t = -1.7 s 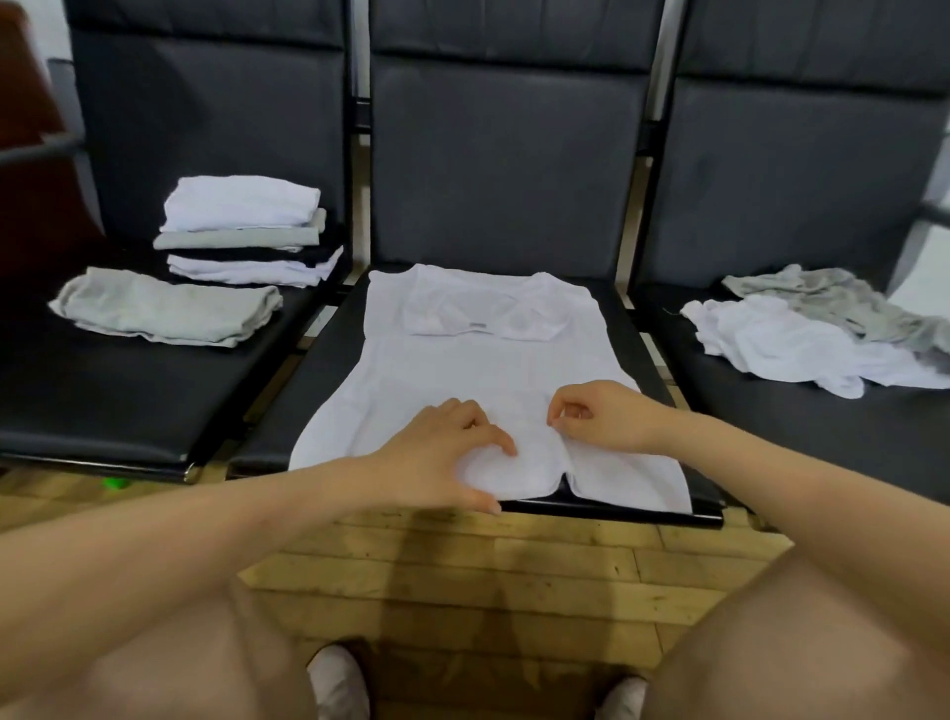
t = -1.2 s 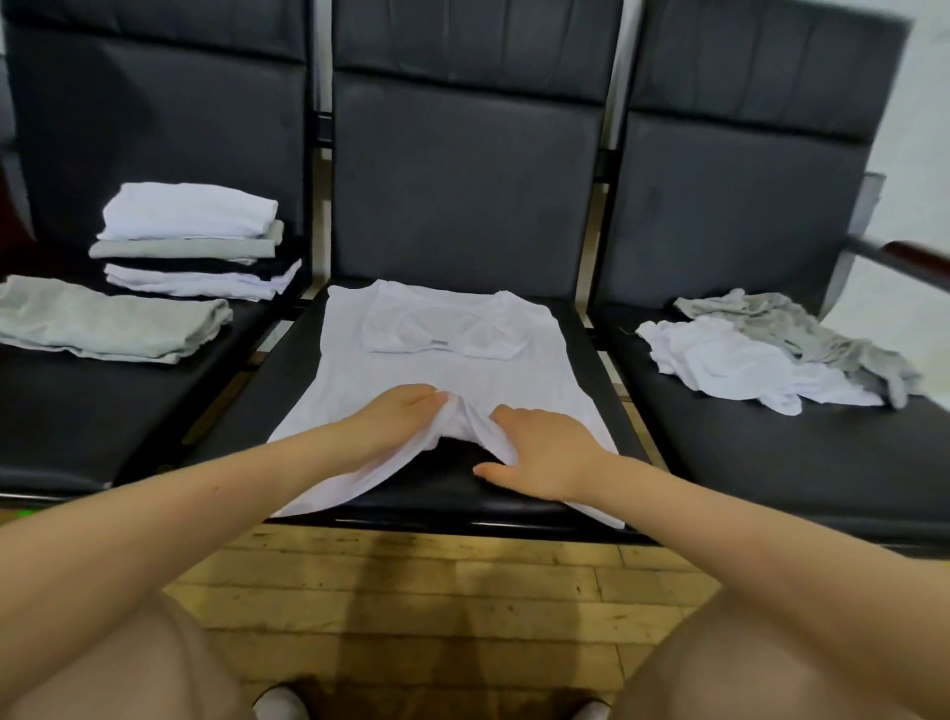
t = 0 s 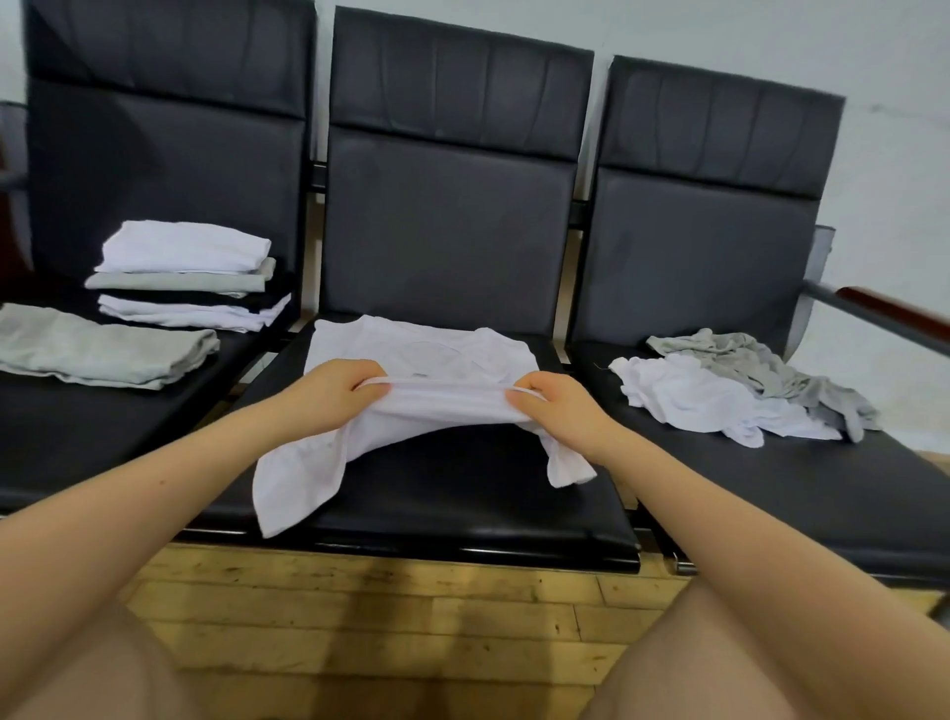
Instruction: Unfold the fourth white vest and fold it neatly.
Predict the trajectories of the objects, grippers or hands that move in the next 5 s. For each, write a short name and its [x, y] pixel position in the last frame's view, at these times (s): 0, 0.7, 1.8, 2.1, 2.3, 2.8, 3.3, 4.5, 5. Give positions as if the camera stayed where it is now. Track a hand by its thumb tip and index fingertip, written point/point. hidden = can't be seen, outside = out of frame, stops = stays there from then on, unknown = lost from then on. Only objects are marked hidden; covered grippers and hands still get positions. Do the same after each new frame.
white vest: [427, 398] [422, 453] [432, 419] [428, 413] [421, 408] [419, 400] [411, 405] [405, 409] [390, 413]
left hand: [384, 380]/[374, 401] [341, 403]/[348, 426] [342, 341]/[338, 336] [318, 328]/[303, 343] [328, 341]/[297, 384] [269, 364]/[285, 368] [265, 396]/[252, 383] [371, 357]/[375, 367] [388, 379]/[374, 385]
right hand: [507, 390]/[512, 406] [498, 442]/[537, 457] [527, 373]/[528, 358] [531, 371]/[545, 353] [493, 383]/[493, 397] [455, 420]/[460, 408] [461, 415]/[471, 404] [454, 350]/[465, 353] [452, 372]/[472, 398]

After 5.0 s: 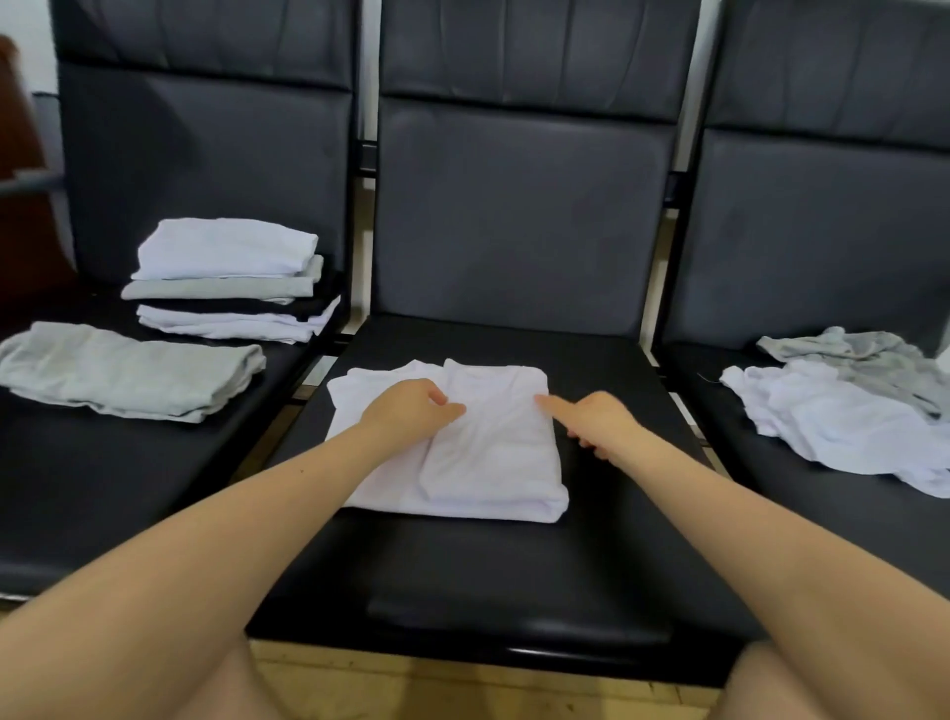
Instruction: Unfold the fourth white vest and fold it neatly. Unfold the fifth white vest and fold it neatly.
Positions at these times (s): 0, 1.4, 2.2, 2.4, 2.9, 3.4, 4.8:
white vest: [463, 445] [461, 438] [490, 391] [434, 401] [199, 351] [93, 357] hidden
left hand: [460, 404]/[442, 409] [420, 374]/[421, 388] [424, 319]/[473, 338] [392, 331]/[399, 340] [156, 297]/[113, 265] [82, 362]/[38, 340] [801, 413]/[763, 397]
right hand: [537, 396]/[563, 427] [473, 403]/[511, 431] [492, 340]/[487, 361] [436, 412]/[443, 413] [325, 345]/[336, 339] [206, 369]/[235, 354] [869, 436]/[886, 458]

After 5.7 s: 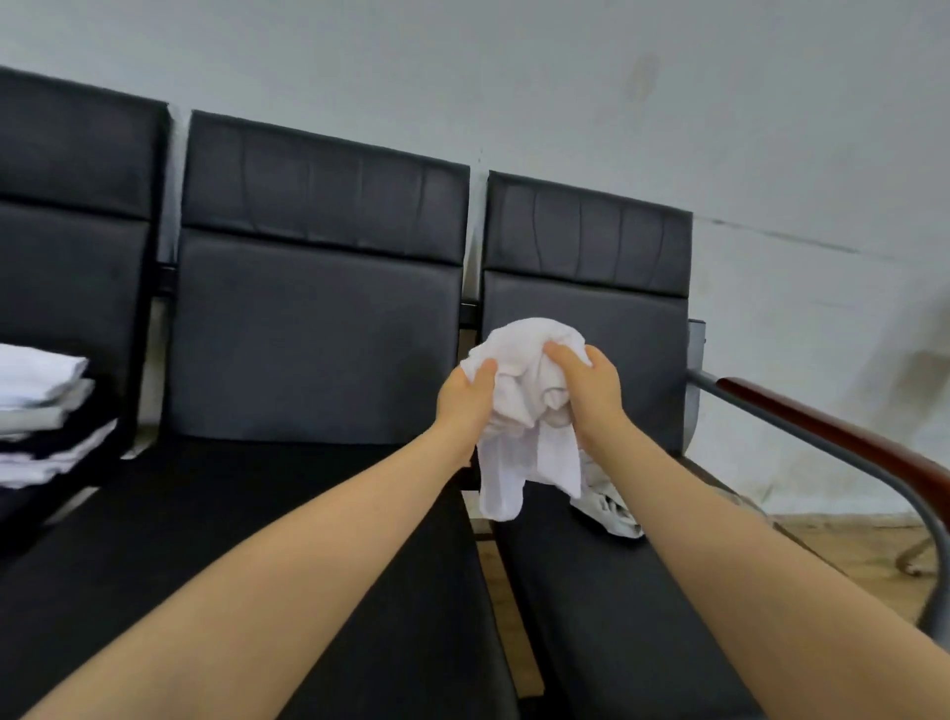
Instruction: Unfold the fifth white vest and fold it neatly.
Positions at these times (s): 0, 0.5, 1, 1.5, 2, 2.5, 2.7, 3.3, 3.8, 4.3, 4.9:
white vest: [527, 401] [269, 467] [257, 531] [242, 535] [210, 561] [305, 566] [288, 577] [216, 587] [196, 619] [187, 602] [231, 598]
left hand: [488, 356]/[491, 359] [267, 394]/[281, 401] [217, 462]/[240, 479] [208, 419]/[214, 438] [245, 465]/[249, 487] [268, 521]/[273, 529] [289, 554]/[276, 554] [243, 433]/[240, 451] [201, 550]/[155, 601] [154, 508]/[177, 524] [129, 559]/[107, 593]
right hand: [551, 345]/[553, 360] [334, 404]/[343, 413] [347, 495]/[353, 519] [371, 506]/[367, 499] [292, 507]/[296, 535] [429, 498]/[419, 496] [344, 485]/[355, 486] [341, 460]/[344, 475] [246, 556]/[294, 592] [306, 547]/[299, 584] [377, 523]/[378, 523]

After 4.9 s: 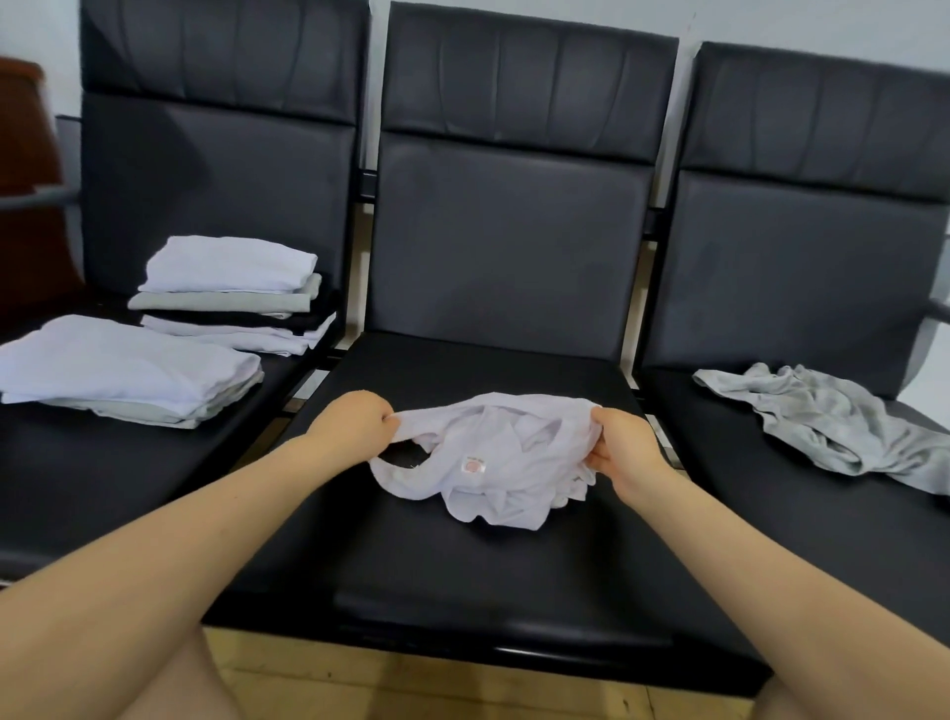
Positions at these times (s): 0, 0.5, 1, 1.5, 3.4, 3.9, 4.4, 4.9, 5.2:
white vest: [497, 453] [503, 430] [509, 449] [497, 452] [531, 447] [511, 480] [497, 499] [506, 531] [503, 544]
left hand: [386, 416]/[376, 439] [395, 313]/[409, 304] [391, 416]/[391, 408] [394, 405]/[403, 411] unknown
right hand: [587, 417]/[581, 419] [623, 379]/[607, 376] [632, 403]/[611, 401] [579, 428]/[573, 429] [643, 228]/[635, 203] [568, 314]/[571, 315] [543, 331]/[552, 341] [547, 417]/[550, 422] [566, 476]/[583, 462]

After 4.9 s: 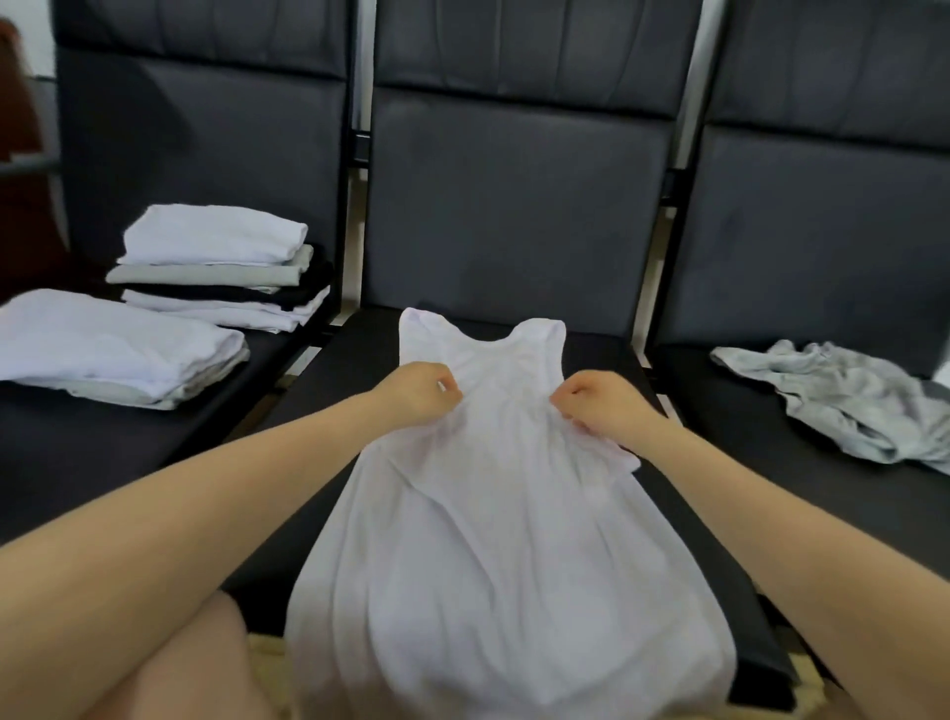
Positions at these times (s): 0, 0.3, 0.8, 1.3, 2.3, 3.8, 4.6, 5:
white vest: [505, 520] [502, 537] [500, 536] [476, 518] [486, 512] [466, 510] [466, 451] [469, 457]
left hand: [458, 391]/[454, 397] [448, 436]/[418, 430] [408, 376]/[401, 400] [368, 378]/[343, 397] [357, 368]/[345, 362] [305, 457]/[294, 452] unknown
right hand: [551, 398]/[553, 404] [569, 462]/[589, 448] [587, 399]/[593, 416] [605, 427]/[636, 446] [609, 396]/[617, 379] [598, 463]/[620, 462] [714, 456]/[713, 471] [613, 477]/[650, 502]

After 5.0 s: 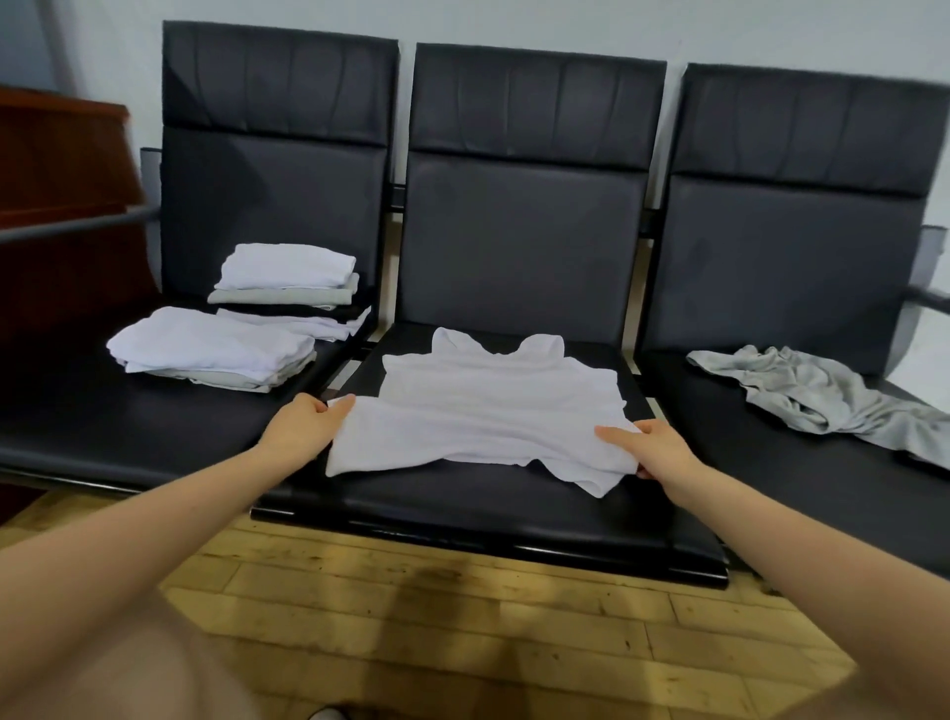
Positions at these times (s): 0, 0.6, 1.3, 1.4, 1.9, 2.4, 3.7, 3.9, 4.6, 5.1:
white vest: [493, 411] [488, 397] [496, 463] [495, 467] [494, 444] [497, 473] [500, 482] [494, 463] [509, 434] [502, 406]
left hand: [349, 394]/[326, 428] [319, 367]/[334, 362] [319, 461]/[327, 465] [319, 464]/[333, 462] [282, 384]/[308, 364] [329, 449]/[321, 466] [443, 449]/[436, 464] [443, 428]/[431, 443] [461, 324]/[444, 337] [445, 270]/[447, 272]
right hand: [597, 433]/[623, 447] [647, 385]/[637, 389] [649, 497]/[661, 515] [656, 469]/[655, 483] [688, 422]/[682, 437] [653, 494]/[673, 507] [548, 621]/[563, 612] [538, 472]/[550, 495] [551, 333]/[566, 354] [572, 288]/[571, 295]

